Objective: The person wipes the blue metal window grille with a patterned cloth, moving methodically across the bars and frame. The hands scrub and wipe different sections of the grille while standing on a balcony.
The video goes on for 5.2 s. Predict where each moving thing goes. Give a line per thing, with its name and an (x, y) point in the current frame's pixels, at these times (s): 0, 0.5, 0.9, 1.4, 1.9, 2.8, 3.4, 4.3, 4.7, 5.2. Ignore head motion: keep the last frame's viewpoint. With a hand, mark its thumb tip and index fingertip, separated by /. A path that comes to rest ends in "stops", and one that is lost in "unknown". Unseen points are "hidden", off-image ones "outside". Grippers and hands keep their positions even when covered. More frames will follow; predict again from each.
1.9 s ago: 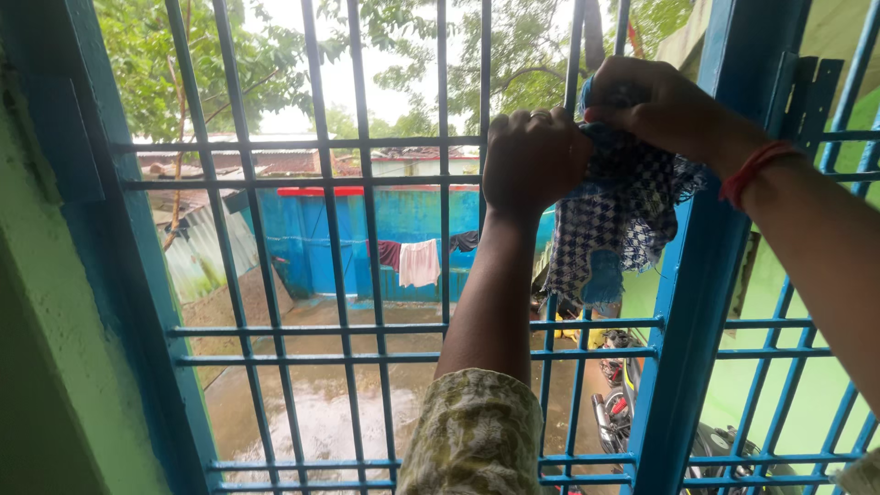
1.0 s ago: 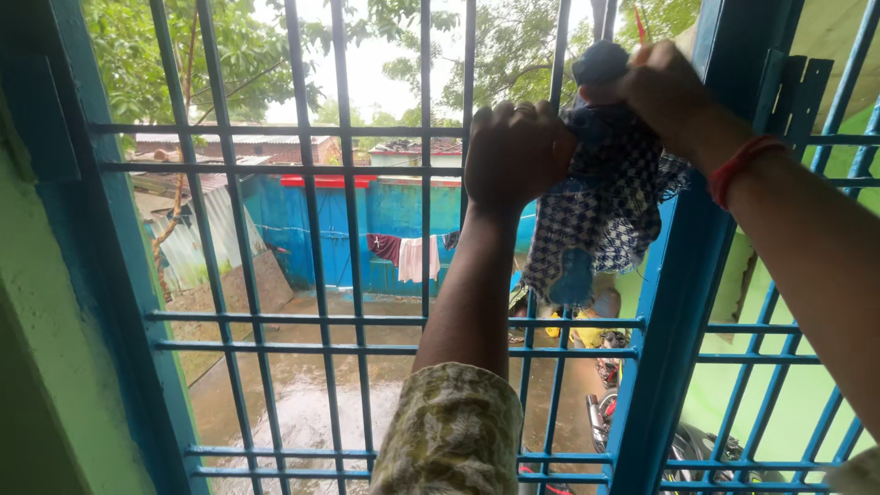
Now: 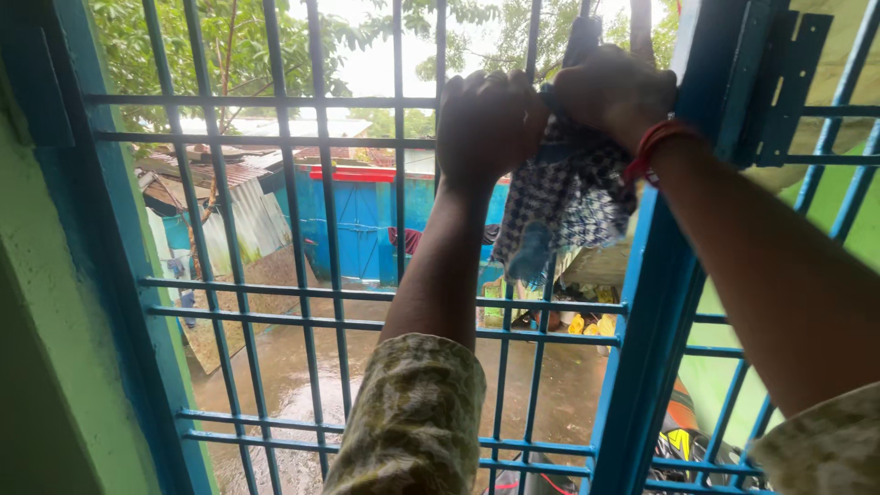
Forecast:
blue and white checkered cloth: (567, 179) (544, 187) (581, 180) (556, 183) (624, 180) (590, 133) (593, 136) (589, 153) (592, 147) (563, 79)
left hand: (530, 88)/(514, 101) (526, 90)/(517, 105) (527, 91)/(516, 104) (533, 93)/(521, 99) (553, 139)/(532, 82) (555, 154)/(522, 98) (560, 152)/(523, 89) (556, 159)/(527, 80) (565, 146)/(532, 97) (503, 63)/(487, 36)
right hand: (575, 91)/(585, 100) (556, 119)/(585, 98) (561, 111)/(558, 72) (591, 97)/(568, 84) (595, 106)/(599, 89) outside (530, 0)/outside (573, 24)/(563, 8) (551, 110)/(565, 61) outside

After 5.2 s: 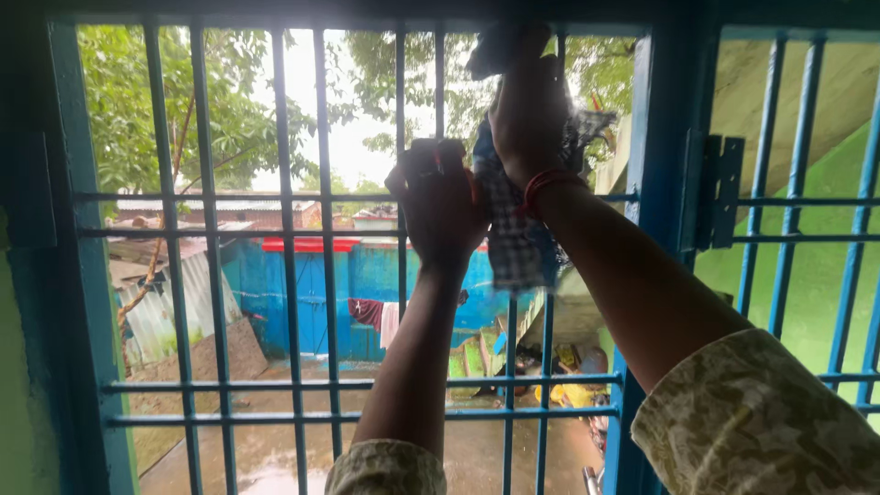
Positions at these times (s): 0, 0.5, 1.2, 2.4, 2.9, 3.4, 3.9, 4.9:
blue and white checkered cloth: (516, 179) (506, 239) (494, 239) (480, 246) (478, 244) (476, 240) (488, 239) (486, 236)
left hand: (470, 170)/(457, 150) (474, 172)/(453, 158) (456, 195)/(441, 204) (445, 208)/(434, 175) (448, 196)/(434, 183) (432, 193)/(420, 177) stops
right hand: (507, 74)/(544, 24) (472, 175)/(475, 160) (488, 209)/(483, 185) (473, 189)/(481, 183) (471, 194)/(470, 181) (431, 201)/(452, 189) (501, 177)/(510, 182) (497, 177)/(504, 182)

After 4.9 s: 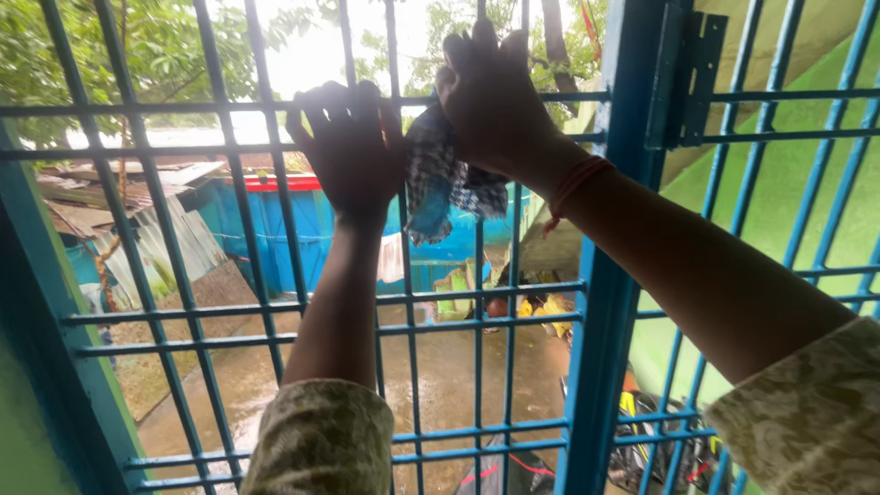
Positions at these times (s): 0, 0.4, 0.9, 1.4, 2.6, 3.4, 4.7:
blue and white checkered cloth: (447, 158) (434, 164) (442, 164) (438, 145) (432, 151) (438, 142) (429, 196)
left hand: (379, 101)/(360, 85) (381, 104)/(361, 93) (379, 105)/(360, 95) (377, 110)/(358, 101) (372, 102)/(346, 84) (401, 156)/(349, 119) (393, 184)/(381, 184)
right hand: (456, 85)/(465, 91) (401, 105)/(427, 93) (459, 116)/(455, 79) (437, 117)/(449, 86) (434, 129)/(471, 78) (457, 101)/(488, 104) (425, 148)/(425, 119)

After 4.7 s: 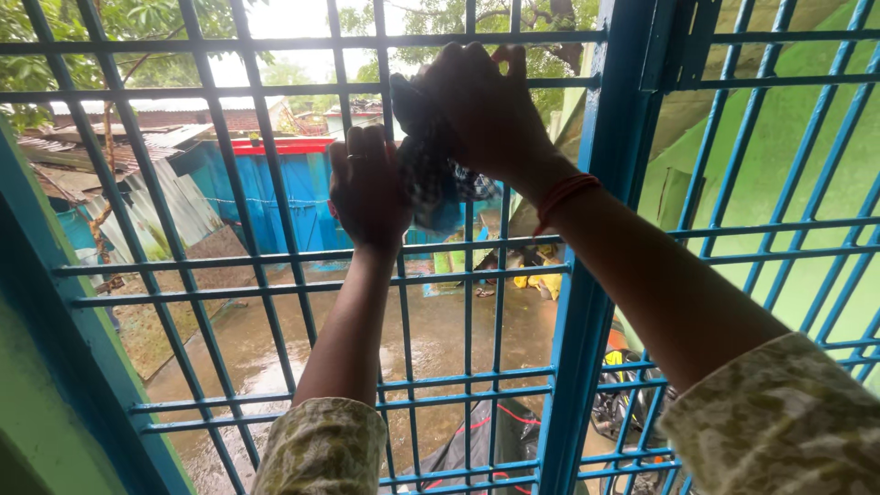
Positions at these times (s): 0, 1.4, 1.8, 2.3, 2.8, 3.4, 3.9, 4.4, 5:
blue and white checkered cloth: (429, 154) (446, 193) (448, 230) (518, 185) (551, 218) (656, 92) (680, 49) (663, 96) (667, 112)
left hand: (393, 142)/(381, 143) (407, 165)/(388, 182) (405, 182)/(386, 169) (410, 187)/(405, 161) (523, 204)/(529, 151) (670, 123)/(655, 64) (650, 137)/(651, 62) (631, 118)/(619, 68) (612, 121)/(603, 111)
right hand: (424, 105)/(425, 74) (458, 164)/(475, 148) (462, 222)/(476, 200) (557, 158)/(555, 122) (551, 190)/(551, 159) (647, 111)/(680, 58) (660, 69)/(727, 28) (685, 87)/(696, 65) (674, 102)/(690, 70)

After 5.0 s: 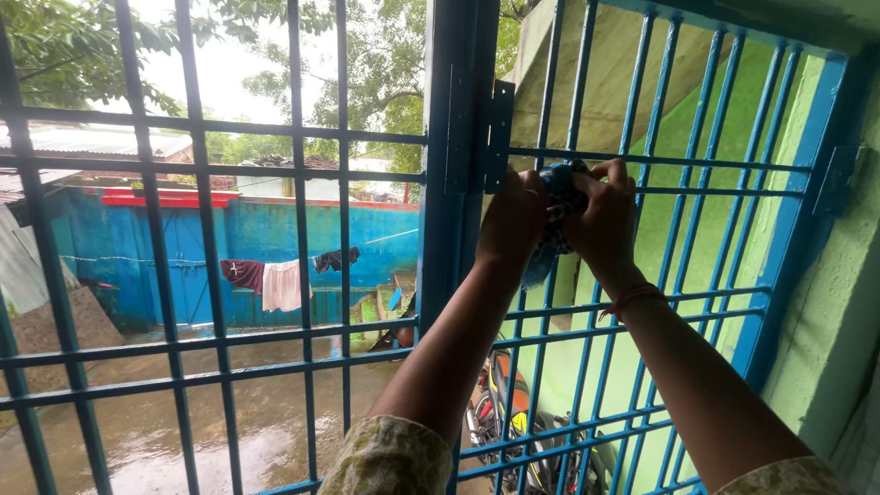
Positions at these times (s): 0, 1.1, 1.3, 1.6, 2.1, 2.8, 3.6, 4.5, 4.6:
blue and white checkered cloth: (557, 209) (545, 228) (546, 228) (541, 235) (535, 234) (544, 234) (541, 221) (552, 225) (550, 227)
left hand: (518, 210)/(510, 202) (517, 235)/(523, 179) (510, 237)/(515, 179) (513, 233)/(515, 176) (516, 212)/(520, 180) (504, 242)/(528, 171) (523, 198)/(532, 162) (529, 196)/(535, 157) (533, 206)/(533, 159)
right hand: (562, 202)/(571, 180) (569, 206)/(560, 180) (567, 207)/(551, 180) (549, 216)/(552, 181) (548, 206)/(551, 179) (557, 225)/(553, 184) (548, 206)/(555, 175) (547, 212)/(564, 200) (541, 215)/(560, 209)

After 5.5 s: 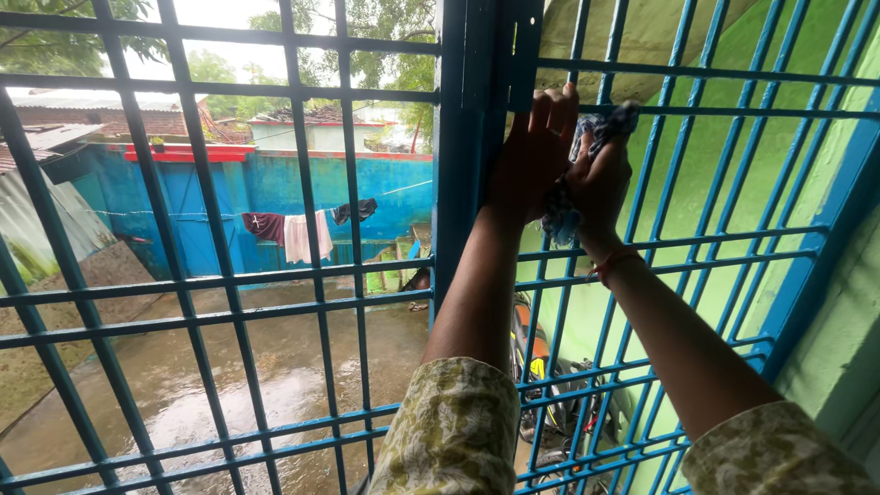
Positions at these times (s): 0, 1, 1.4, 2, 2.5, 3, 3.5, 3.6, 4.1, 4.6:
left hand: (561, 130)/(565, 84) (554, 148)/(562, 86) (558, 133)/(562, 88) (559, 151)/(561, 88) (555, 124)/(568, 79) (550, 137)/(567, 83) (551, 144)/(566, 84) (548, 139)/(568, 83) (559, 129)/(571, 83) (557, 125)/(570, 80)
right hand: (589, 137)/(596, 132) (564, 185)/(594, 154) (579, 154)/(577, 159) (594, 159)/(585, 164) (582, 186)/(584, 169) (600, 146)/(587, 151) (608, 141)/(592, 155) (610, 136)/(593, 147) (600, 175)/(583, 181) (605, 147)/(588, 157)

